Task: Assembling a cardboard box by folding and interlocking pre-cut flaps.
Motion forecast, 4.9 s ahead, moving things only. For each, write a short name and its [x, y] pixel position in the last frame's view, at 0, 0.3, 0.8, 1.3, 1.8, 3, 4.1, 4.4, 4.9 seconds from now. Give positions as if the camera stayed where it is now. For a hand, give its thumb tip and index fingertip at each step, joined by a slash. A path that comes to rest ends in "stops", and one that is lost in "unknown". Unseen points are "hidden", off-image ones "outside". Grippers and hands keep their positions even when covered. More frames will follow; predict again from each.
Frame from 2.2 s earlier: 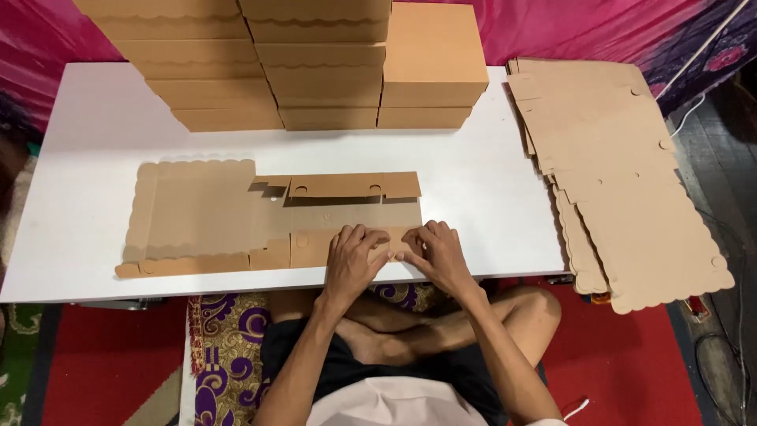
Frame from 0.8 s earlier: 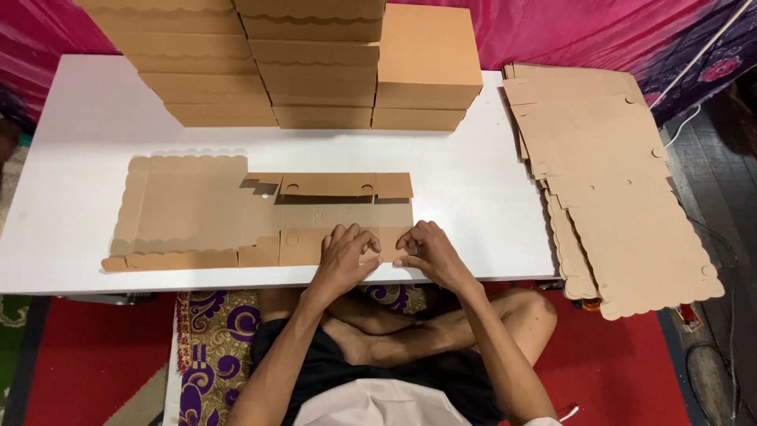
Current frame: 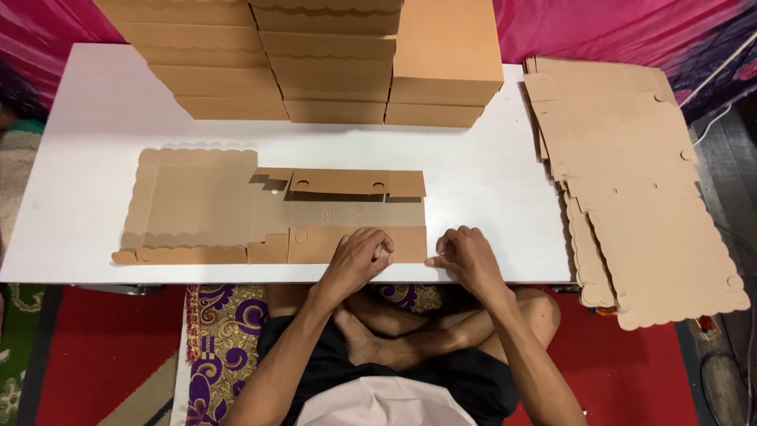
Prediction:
right hand: [430, 265]/[441, 256] [407, 256]/[413, 251] [412, 260]/[421, 253] [398, 259]/[404, 252] [414, 264]/[422, 256] [429, 265]/[438, 257] [403, 261]/[409, 255] [422, 261]/[430, 255] [398, 260]/[403, 251]

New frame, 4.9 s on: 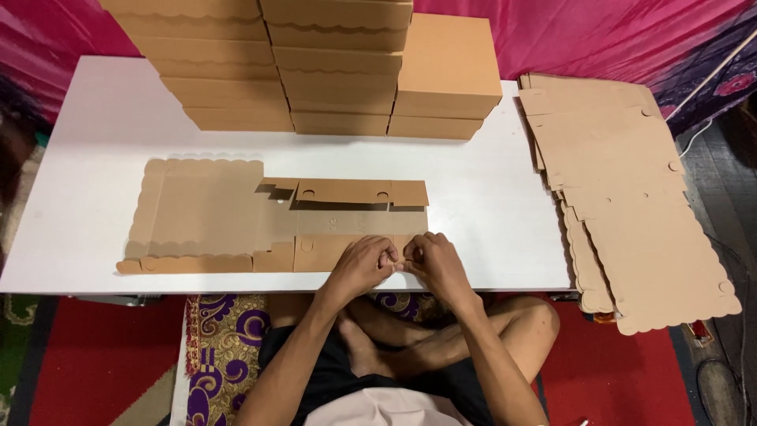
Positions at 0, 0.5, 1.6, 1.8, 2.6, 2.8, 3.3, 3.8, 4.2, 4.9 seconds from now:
right hand: [402, 267]/[408, 258] [430, 265]/[437, 260] [408, 268]/[414, 263] [432, 272]/[439, 263] [433, 266]/[433, 259] [404, 271]/[405, 263] [417, 264]/[421, 260] [433, 272]/[439, 264] [409, 265]/[415, 261] [413, 266]/[417, 260]

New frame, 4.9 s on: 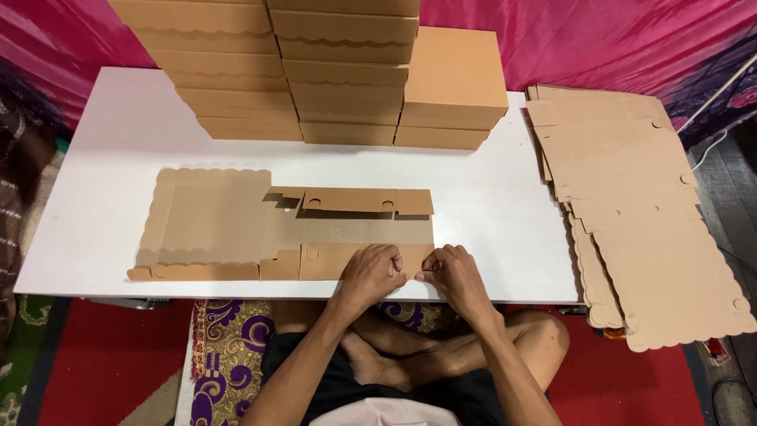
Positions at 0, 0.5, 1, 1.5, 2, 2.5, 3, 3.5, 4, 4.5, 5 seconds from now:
right hand: [420, 276]/[424, 271] [415, 279]/[421, 273] [421, 276]/[426, 272] [434, 283]/[441, 275] [412, 280]/[418, 273] [435, 282]/[446, 273] [419, 274]/[440, 252] [423, 279]/[427, 268] [418, 281]/[423, 273] [417, 280]/[422, 272] [427, 275]/[432, 273]

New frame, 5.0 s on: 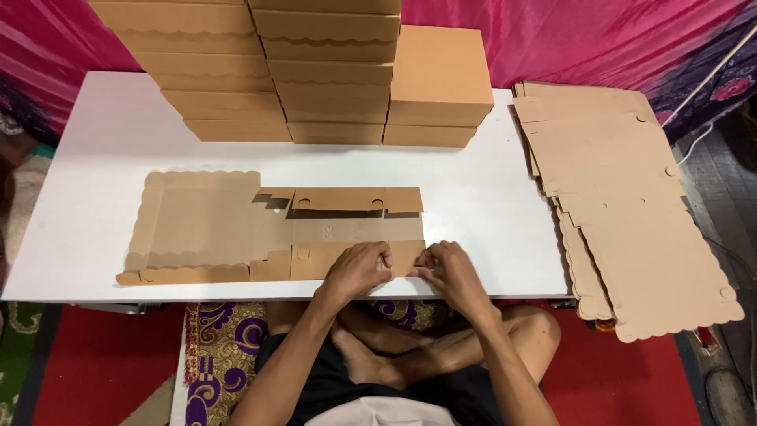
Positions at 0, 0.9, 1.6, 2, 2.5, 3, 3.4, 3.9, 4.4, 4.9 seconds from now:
scalloped brown cardboard box blank: [273, 228] [274, 228] [271, 231] [265, 230] [280, 227] [305, 227] [312, 220] [310, 211] [342, 171] [361, 160]
left hand: [388, 278]/[383, 269] [390, 274]/[383, 267] [387, 276]/[382, 269] [372, 265]/[372, 260] [322, 263]/[323, 258] [246, 255]/[190, 242] [210, 237]/[132, 236] [233, 234]/[219, 228] [297, 130]/[282, 128] [378, 260]/[351, 209]
right hand: [416, 271]/[421, 269] [407, 270]/[413, 265] [424, 276]/[430, 268] [433, 255]/[441, 258] [378, 230]/[388, 202] [406, 234]/[415, 212] [413, 232]/[425, 210] [416, 234]/[425, 213] [392, 256]/[413, 230] [397, 249]/[412, 224]

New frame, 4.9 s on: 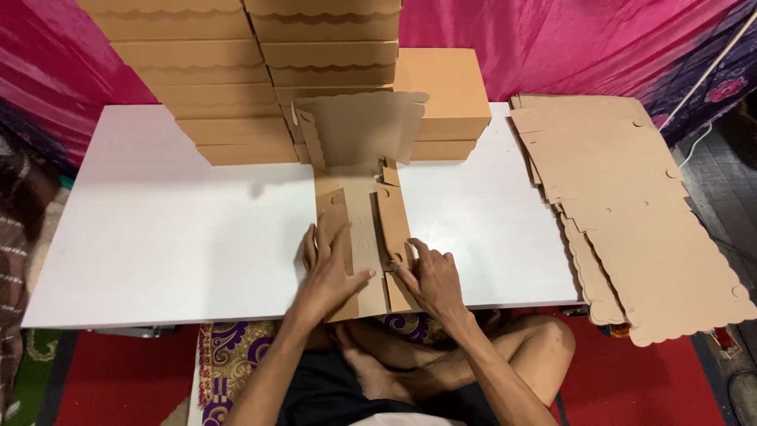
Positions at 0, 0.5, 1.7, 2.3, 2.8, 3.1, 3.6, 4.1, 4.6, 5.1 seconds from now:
scalloped brown cardboard box blank: [357, 181] [346, 183] [352, 192] [349, 191] [371, 199] [377, 196] stops
left hand: [376, 277]/[349, 228] [289, 269]/[307, 237] [296, 307]/[297, 298] [324, 280]/[316, 261] [339, 302]/[341, 280] [338, 303]/[342, 285] [332, 303]/[336, 290] [330, 301]/[335, 291] stops
right hand: [395, 265]/[409, 241] [408, 285]/[375, 271] [431, 282]/[436, 280] [369, 271]/[365, 257] [361, 294]/[363, 269] [355, 296]/[356, 266] [341, 301]/[361, 293] [356, 303]/[367, 293] [422, 299]/[436, 288] [379, 293]/[387, 283]

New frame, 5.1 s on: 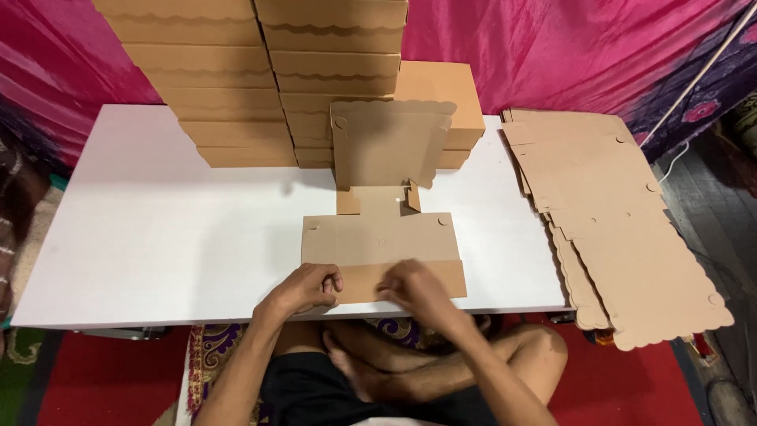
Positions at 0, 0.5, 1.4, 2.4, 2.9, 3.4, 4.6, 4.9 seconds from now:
right hand: [381, 298]/[388, 289] [348, 302]/[355, 297] [432, 303]/[441, 294] [345, 305]/[350, 299] [398, 303]/[410, 293] [420, 300]/[420, 292] [424, 302]/[432, 292] [400, 298]/[407, 293]

